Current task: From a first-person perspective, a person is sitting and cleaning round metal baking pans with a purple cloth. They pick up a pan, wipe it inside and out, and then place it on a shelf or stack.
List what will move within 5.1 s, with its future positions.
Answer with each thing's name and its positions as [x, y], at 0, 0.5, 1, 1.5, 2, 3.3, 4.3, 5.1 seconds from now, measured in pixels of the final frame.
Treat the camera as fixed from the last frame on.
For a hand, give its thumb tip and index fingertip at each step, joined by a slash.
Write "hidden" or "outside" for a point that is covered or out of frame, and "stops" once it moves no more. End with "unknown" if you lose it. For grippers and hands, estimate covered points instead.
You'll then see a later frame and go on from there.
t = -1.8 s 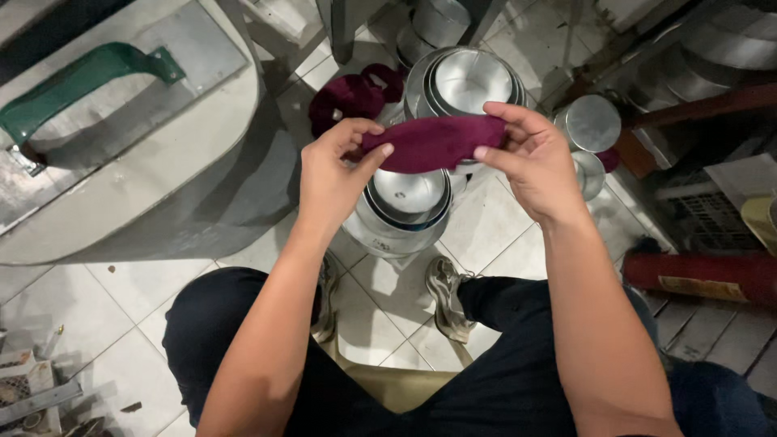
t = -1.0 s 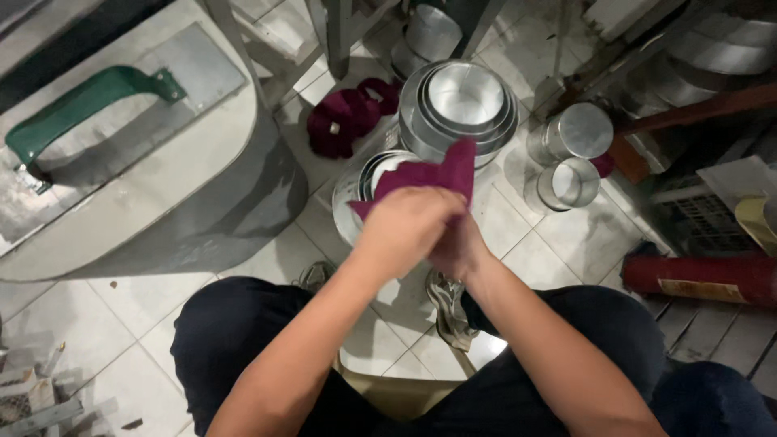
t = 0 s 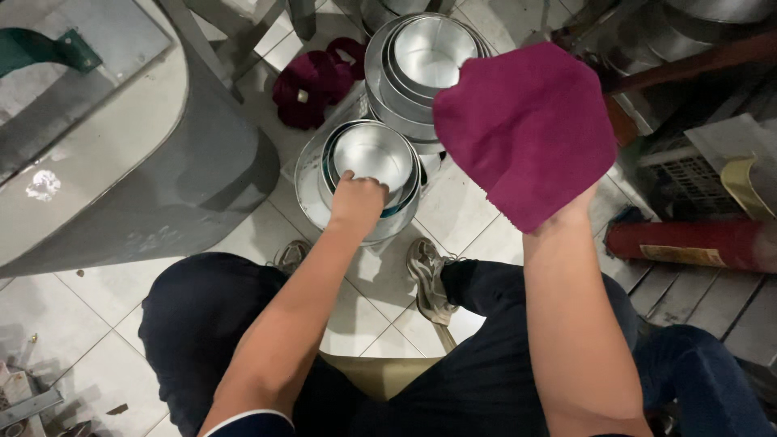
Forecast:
purple cloth: [528, 131] [496, 136] [412, 141] [416, 154] [375, 155] [423, 153] [426, 134] [354, 153]
small round metal baking pan: [373, 159] [352, 148] [268, 191] [340, 194] [298, 176] [348, 196] [352, 205] [308, 175]
left hand: [370, 208]/[373, 211] [362, 162]/[366, 149] [375, 197]/[378, 183] [334, 174]/[345, 163] [286, 150]/[305, 154] [345, 168]/[360, 169] [327, 160]/[339, 198] [276, 153]/[310, 163]
right hand: [484, 201]/[489, 179] [404, 186]/[411, 151] [436, 126]/[421, 109] [444, 162]/[435, 109] [349, 238]/[348, 178] [446, 142]/[417, 123] [459, 141]/[427, 125] [337, 251]/[314, 218]

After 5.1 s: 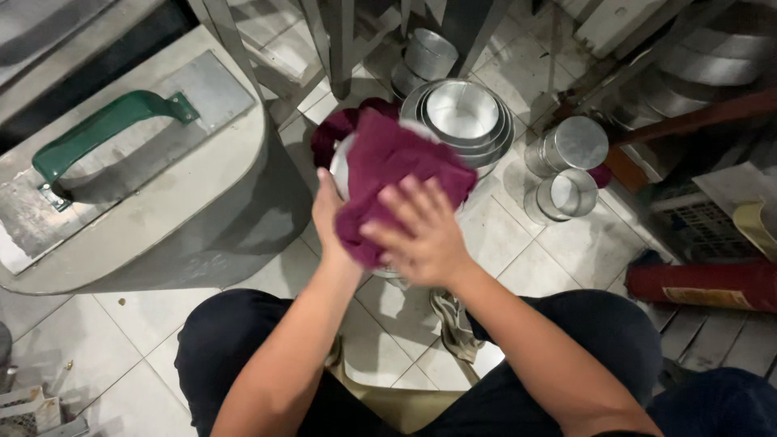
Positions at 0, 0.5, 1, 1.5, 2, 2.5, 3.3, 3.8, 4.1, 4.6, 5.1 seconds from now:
purple cloth: [398, 180] [427, 171] [480, 204] [441, 210] [471, 185] [497, 194] [424, 267] [436, 216] [480, 201] [487, 206] [460, 196]
small round metal baking pan: [386, 182] [409, 197] [412, 200] [402, 183] [392, 176] [439, 191] [413, 194] [409, 178] [424, 201] [436, 211] [416, 231]
left hand: [330, 181]/[354, 192] [380, 178]/[396, 206] [335, 170]/[364, 185] [377, 162]/[381, 170] [371, 198]/[394, 188] [441, 227]/[400, 150] [404, 196]/[389, 148] [419, 216]/[380, 141] [438, 276]/[442, 189] [441, 301]/[456, 215] [383, 185]/[386, 205]
right hand: [380, 264]/[363, 234] [405, 220]/[393, 188] [478, 175]/[463, 166] [438, 213]/[428, 234] [464, 190]/[458, 215] [447, 226]/[443, 234] [421, 233]/[408, 240] [460, 185]/[431, 203] [482, 157]/[446, 172] [476, 151]/[456, 186] [447, 177]/[449, 193]

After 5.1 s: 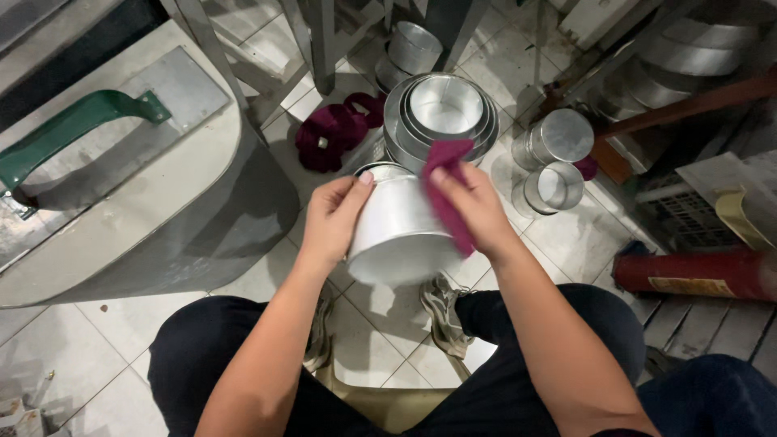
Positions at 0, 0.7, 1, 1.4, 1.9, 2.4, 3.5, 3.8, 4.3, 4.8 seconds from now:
purple cloth: [447, 192] [389, 178] [395, 180] [426, 178] [409, 179] [392, 187] [436, 175] [412, 189] [432, 241] [707, 186]
small round metal baking pan: [403, 228] [382, 209] [386, 205] [388, 198] [376, 194] [379, 190] [407, 203] [396, 207] [367, 188] [635, 98]
left hand: [369, 182]/[372, 202] [357, 187]/[360, 215] [365, 182]/[366, 209] [355, 173]/[365, 201] [337, 178]/[355, 203] [330, 171]/[354, 189] [369, 196]/[374, 231] [376, 199]/[377, 231] [300, 170]/[329, 162] [398, 166]/[401, 163]
right hand: [433, 173]/[436, 189] [384, 229]/[384, 180] [371, 247]/[371, 199] [387, 228]/[393, 188] [376, 244]/[371, 201] [365, 266]/[349, 224] [456, 173]/[436, 159] [395, 213]/[388, 179] [429, 192]/[408, 195] outside/[762, 168]

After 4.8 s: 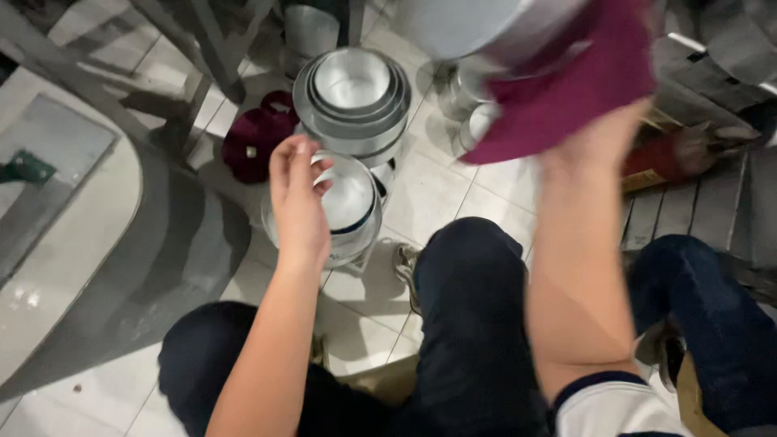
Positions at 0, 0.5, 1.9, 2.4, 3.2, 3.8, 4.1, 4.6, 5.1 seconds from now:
purple cloth: [577, 87] [458, 201] [453, 189] [453, 140] [311, 194] [291, 183] [324, 185] [350, 171] [341, 162]
small round metal baking pan: [498, 24] [446, 189] [434, 190] stops
left hand: [301, 155]/[306, 152] [353, 174]/[355, 175] [384, 283]/[377, 261] [366, 260]/[353, 246] [293, 182]/[249, 132] [215, 135]/[218, 116] [249, 145]/[232, 126] [405, 236]/[382, 191] [380, 202]/[376, 175]
right hand: [625, 48]/[612, 57] [461, 184]/[465, 192] [473, 198]/[469, 195] [529, 110]/[481, 108] [361, 213]/[341, 190] [331, 179]/[315, 162] [348, 141]/[334, 151] [386, 146]/[343, 164] [414, 153]/[397, 168]

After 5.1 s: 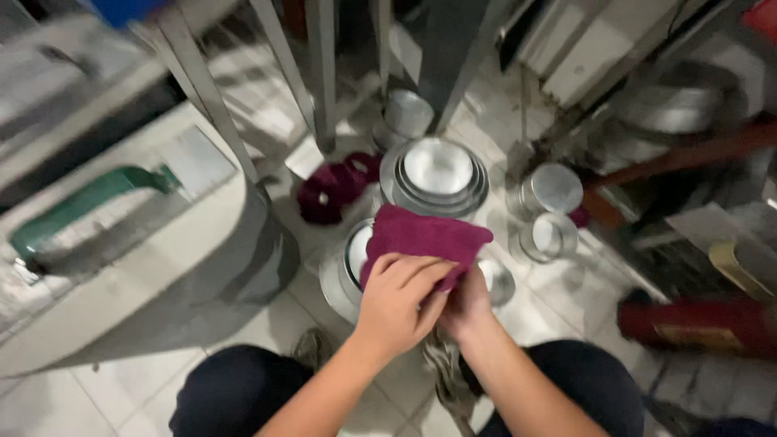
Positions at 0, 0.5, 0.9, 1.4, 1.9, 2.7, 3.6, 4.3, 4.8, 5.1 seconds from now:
purple cloth: [422, 245] [500, 234] [512, 221] [520, 215] [517, 217] [567, 205] [453, 211] [423, 219] [423, 228] [448, 220]
wider round metal baking pan: [361, 252] [361, 252] [386, 256] [374, 260] [376, 259] [389, 226] [402, 255] [377, 239] [387, 250] [402, 252]
left hand: [452, 296]/[457, 271] [387, 300]/[387, 297] [385, 304]/[385, 310] [390, 270]/[386, 270] [383, 305]/[391, 301] [383, 241]/[387, 250] [394, 262]/[396, 273] [339, 233]/[356, 234] [346, 241]/[369, 251] [367, 247]/[371, 277]
right hand: [491, 254]/[473, 265] [502, 286]/[481, 289] [517, 276]/[500, 274] [523, 274]/[505, 267] [558, 236]/[534, 221] [570, 212]/[555, 184] [442, 236]/[443, 214] [426, 246]/[424, 226] [416, 254]/[439, 211] [463, 235]/[455, 197]

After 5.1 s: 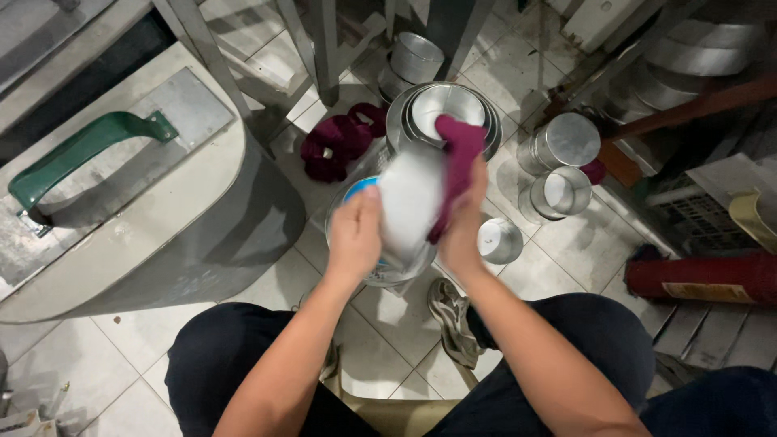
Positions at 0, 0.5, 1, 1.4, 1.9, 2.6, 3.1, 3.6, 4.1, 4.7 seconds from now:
purple cloth: [459, 170] [456, 189] [449, 222] [498, 169] [408, 189] [461, 187] [391, 195] [376, 192] [400, 185] [461, 179]
wider round metal baking pan: [410, 204] [408, 216] [412, 215] [429, 206] [405, 218] [408, 200] [393, 189] [370, 171] [375, 176] [405, 198]
left hand: [373, 200]/[378, 231] [402, 223]/[376, 252] [353, 206]/[347, 245] [348, 189]/[361, 182] [382, 197]/[378, 231] [345, 185]/[346, 236] [347, 174]/[377, 195] [306, 192]/[332, 192] [312, 182]/[342, 197] [337, 192]/[354, 225]
right hand: [474, 185]/[467, 145] [463, 190]/[451, 195] [443, 191]/[429, 201] [492, 151]/[477, 158] [396, 235]/[390, 189] [469, 165]/[444, 154] [388, 266]/[384, 225] [371, 280]/[367, 224] [393, 249]/[396, 198] [482, 177]/[454, 170]

